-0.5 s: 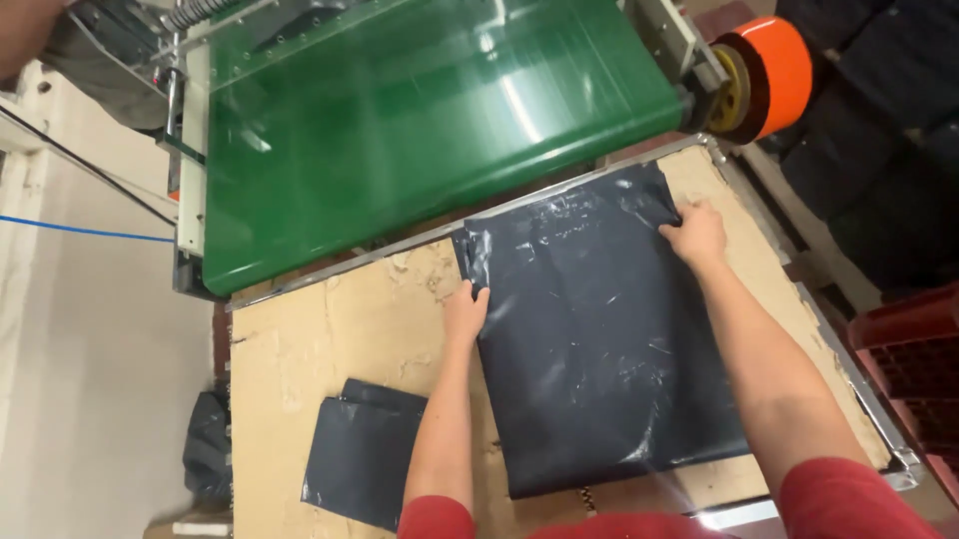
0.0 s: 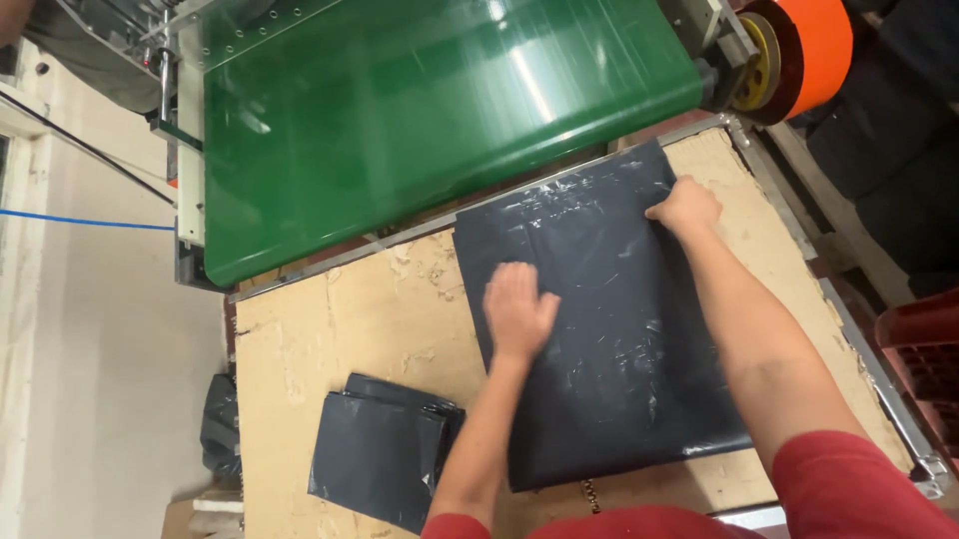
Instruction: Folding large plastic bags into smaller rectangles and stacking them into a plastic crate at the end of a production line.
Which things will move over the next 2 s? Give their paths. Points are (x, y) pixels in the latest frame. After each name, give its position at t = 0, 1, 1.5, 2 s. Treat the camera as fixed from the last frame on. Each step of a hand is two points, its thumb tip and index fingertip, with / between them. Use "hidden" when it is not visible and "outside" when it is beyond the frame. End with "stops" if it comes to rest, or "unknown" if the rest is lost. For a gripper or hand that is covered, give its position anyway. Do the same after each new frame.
large black plastic bag: (607, 322) (627, 387) (633, 385) (663, 409)
left hand: (550, 294)/(530, 269) (495, 358)/(493, 352) (572, 494)/(562, 485) (622, 358)/(626, 403)
right hand: (649, 214)/(681, 191) (737, 396)/(737, 392) (628, 487)/(604, 440) (679, 499)/(668, 497)

